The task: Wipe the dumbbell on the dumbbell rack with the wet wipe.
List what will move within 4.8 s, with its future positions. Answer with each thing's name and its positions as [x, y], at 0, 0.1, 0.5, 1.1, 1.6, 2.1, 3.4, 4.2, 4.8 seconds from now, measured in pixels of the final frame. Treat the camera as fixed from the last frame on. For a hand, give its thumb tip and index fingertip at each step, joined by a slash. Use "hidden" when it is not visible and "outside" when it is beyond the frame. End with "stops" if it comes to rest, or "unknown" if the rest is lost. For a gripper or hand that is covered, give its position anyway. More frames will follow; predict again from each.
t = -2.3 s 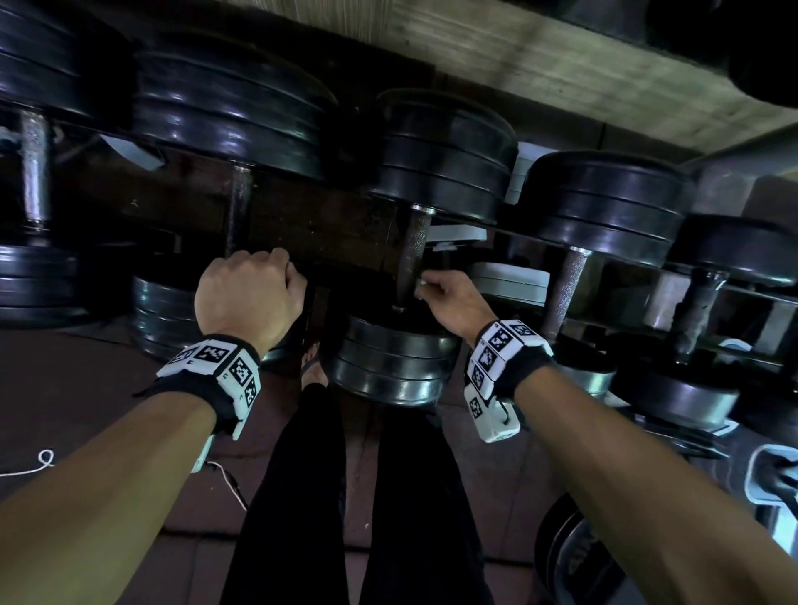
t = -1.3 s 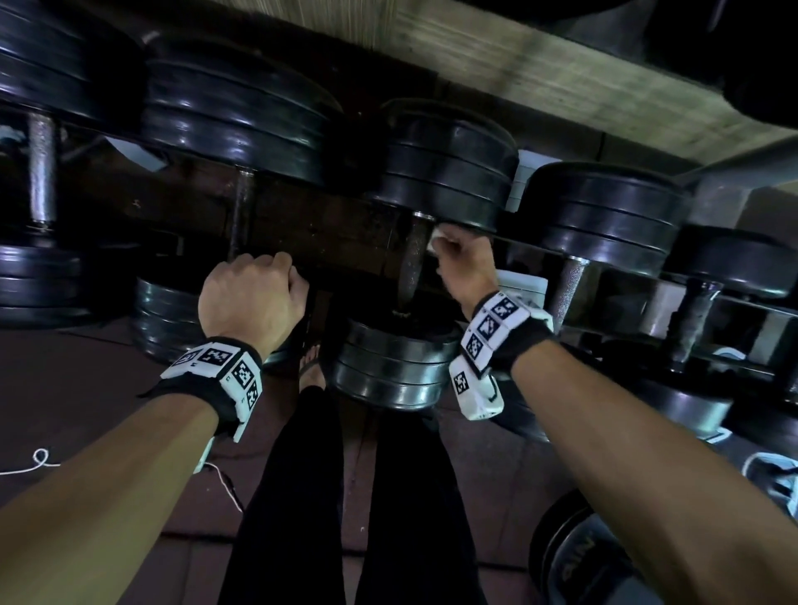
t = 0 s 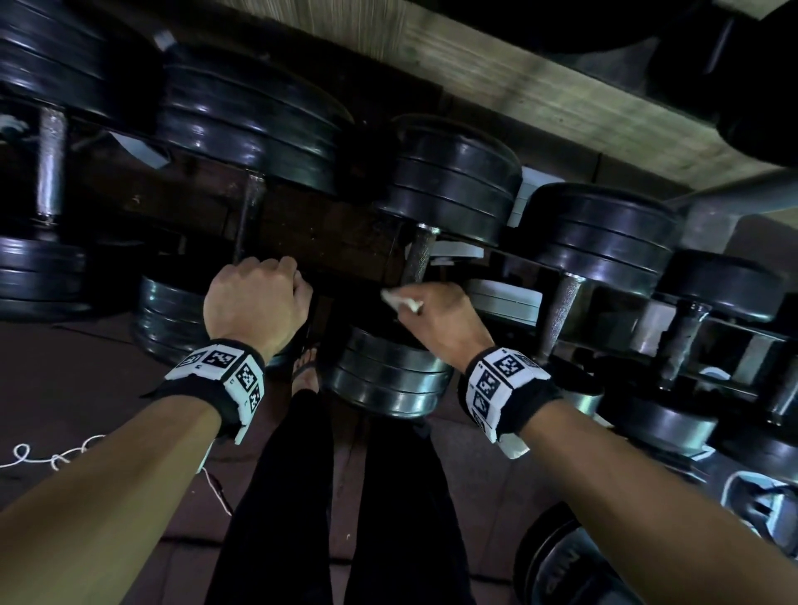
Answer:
small white wet wipe: [400, 301] [406, 247] [399, 313] [405, 238] [409, 234] [395, 253] hidden hidden hidden
left hand: [291, 285]/[275, 300] [291, 284]/[274, 299] [354, 297]/[349, 281] [400, 244]/[407, 247] [400, 244]/[411, 257] [396, 260]/[406, 262] [399, 253]/[409, 250] [388, 286]/[399, 294] [392, 305]/[398, 305]
right hand: [402, 298]/[390, 282] [415, 259]/[401, 237] [401, 312]/[394, 310] [548, 345]/[541, 350] [547, 348]/[544, 358] [553, 352]/[549, 358] stops

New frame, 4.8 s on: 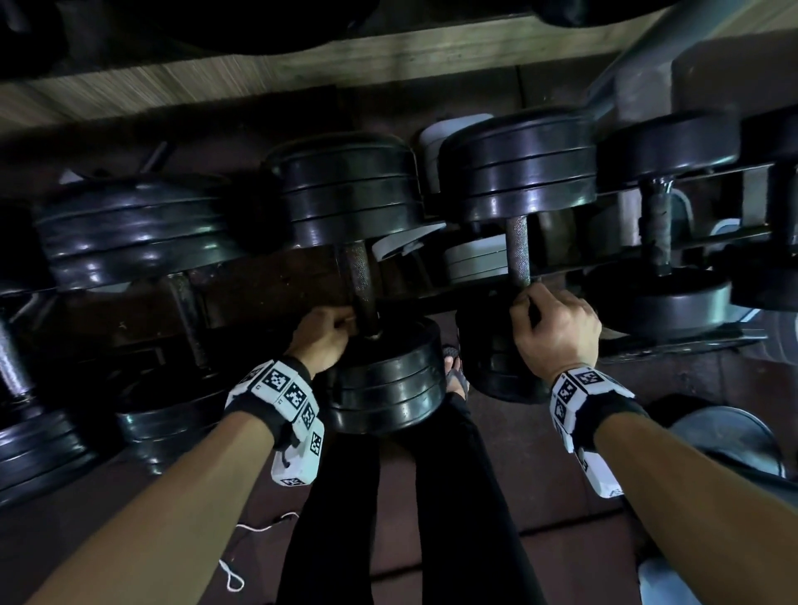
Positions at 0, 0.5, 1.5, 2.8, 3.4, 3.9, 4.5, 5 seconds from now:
small white wet wipe: hidden [472, 321] [550, 286] [512, 309] [539, 282] [534, 304] [486, 293] [495, 300]
left hand: [361, 323]/[368, 319] [472, 318]/[479, 311] [423, 313]/[412, 330] [420, 317]/[414, 336] [421, 320]/[414, 336] [534, 301]/[512, 296] [498, 297]/[497, 293] [487, 296]/[498, 294]
right hand: [521, 301]/[524, 309] [521, 299]/[514, 290] [538, 295]/[538, 299] [516, 312]/[505, 310] [534, 295]/[536, 298] [539, 304]/[534, 304] [544, 283]/[534, 279] [547, 285]/[533, 289]

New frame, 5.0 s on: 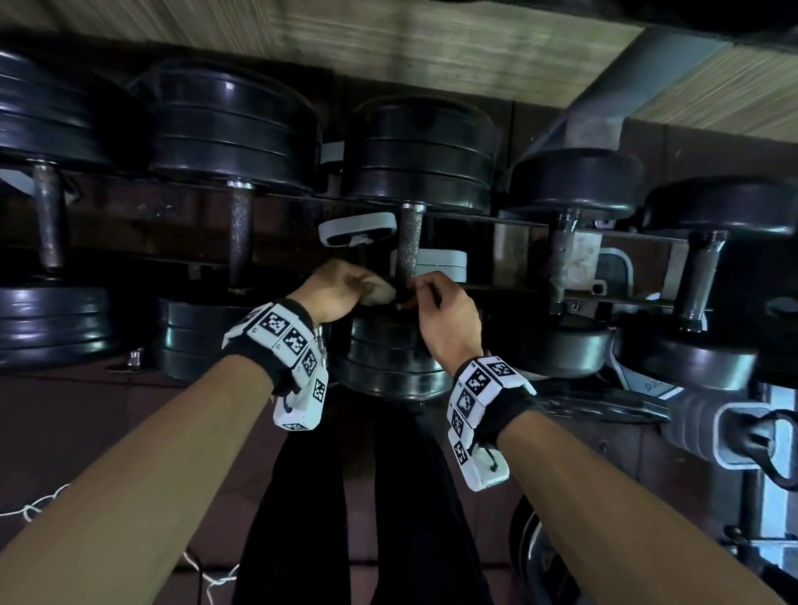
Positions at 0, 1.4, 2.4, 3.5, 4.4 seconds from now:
small white wet wipe: [378, 291] [402, 295] [433, 224] [431, 222] [427, 232]
left hand: [370, 284]/[383, 286] [404, 293]/[405, 298] [367, 281]/[385, 285] [369, 281]/[389, 289] [368, 283]/[389, 294]
right hand: [420, 284]/[408, 285] [414, 292]/[404, 268] [433, 224]/[424, 228] [431, 222]/[421, 227] [424, 229]/[412, 234]

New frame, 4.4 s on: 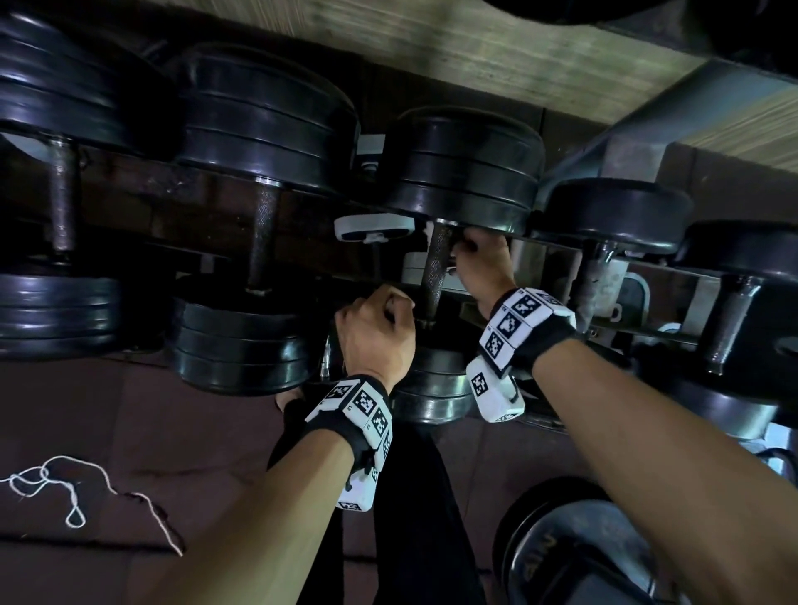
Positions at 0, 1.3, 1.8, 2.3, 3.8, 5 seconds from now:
small white wet wipe: [458, 248] [397, 234] [441, 229] [425, 227] [438, 267] [458, 257]
left hand: [396, 300]/[415, 312] [404, 240]/[406, 239] [440, 232]/[438, 243] [423, 227]/[422, 250] [434, 267]/[432, 268] [315, 290]/[302, 301]
right hand: [455, 245]/[442, 248] [443, 287]/[443, 276] [448, 296]/[435, 298] [447, 299]/[434, 301] [453, 267]/[446, 276] [458, 256]/[445, 248]

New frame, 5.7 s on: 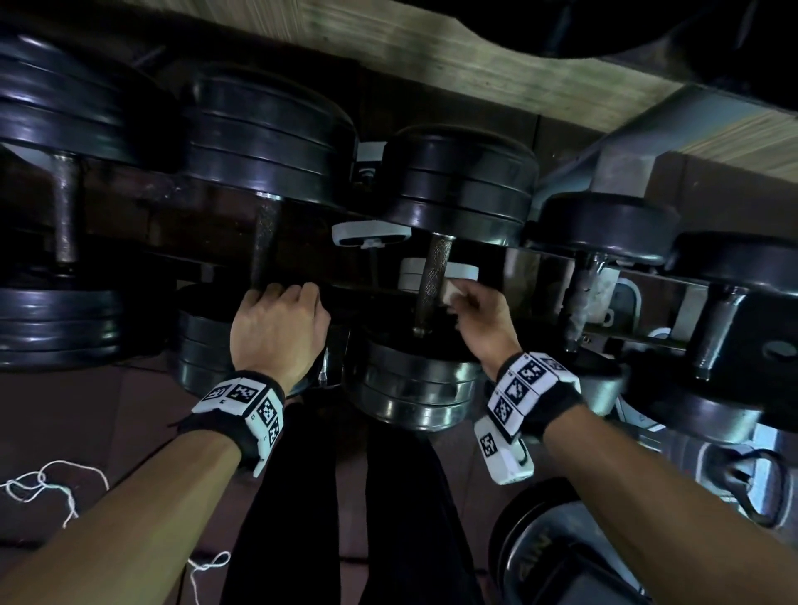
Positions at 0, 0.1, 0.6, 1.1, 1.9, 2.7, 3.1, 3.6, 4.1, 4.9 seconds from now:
small white wet wipe: [449, 291] [450, 281] [444, 285] [443, 312] [459, 261] [433, 323] [437, 267] [430, 258] [433, 326] [416, 272]
left hand: [312, 303]/[300, 311] [313, 303]/[300, 311] [313, 302]/[299, 312] [313, 302]/[300, 312] [313, 302]/[299, 314] [311, 301]/[297, 314] [312, 300]/[298, 313] [312, 302]/[298, 314] [422, 327]/[430, 308] [407, 288]/[415, 298]
right hand: [452, 294]/[442, 287] [449, 281]/[438, 285] [446, 295]/[429, 295] [442, 318]/[444, 330] [464, 262]/[458, 250] [438, 318]/[433, 311] [444, 283]/[434, 265] [443, 267]/[433, 252] [448, 329]/[445, 318] [549, 344]/[550, 354]

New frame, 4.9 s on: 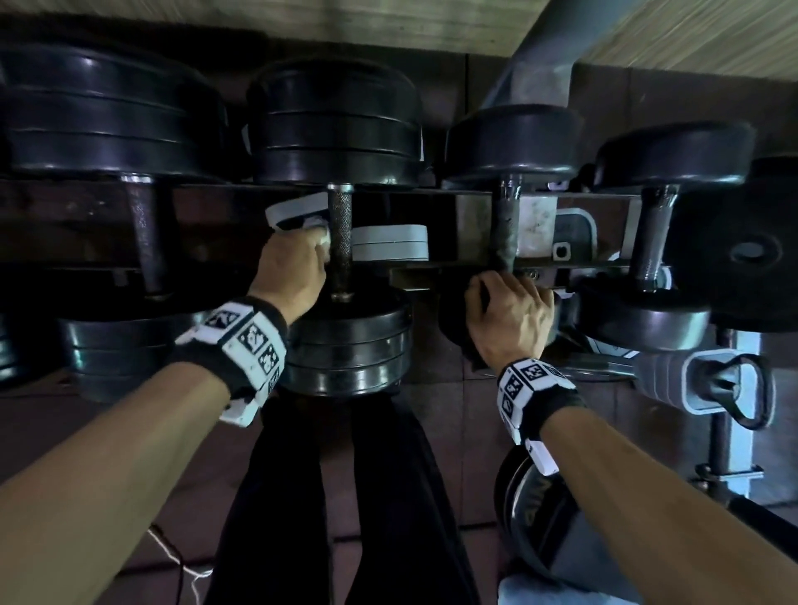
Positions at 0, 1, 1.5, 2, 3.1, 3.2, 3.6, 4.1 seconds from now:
small white wet wipe: [319, 233] [319, 260] [320, 261] [319, 207] [320, 262] [319, 275] [320, 277] [338, 279]
left hand: [313, 253]/[326, 262] [323, 261]/[328, 277] [322, 259]/[329, 269] [319, 211]/[329, 206] [328, 261]/[337, 264] [322, 266]/[332, 271] [319, 263]/[325, 275] [327, 276]/[340, 273]

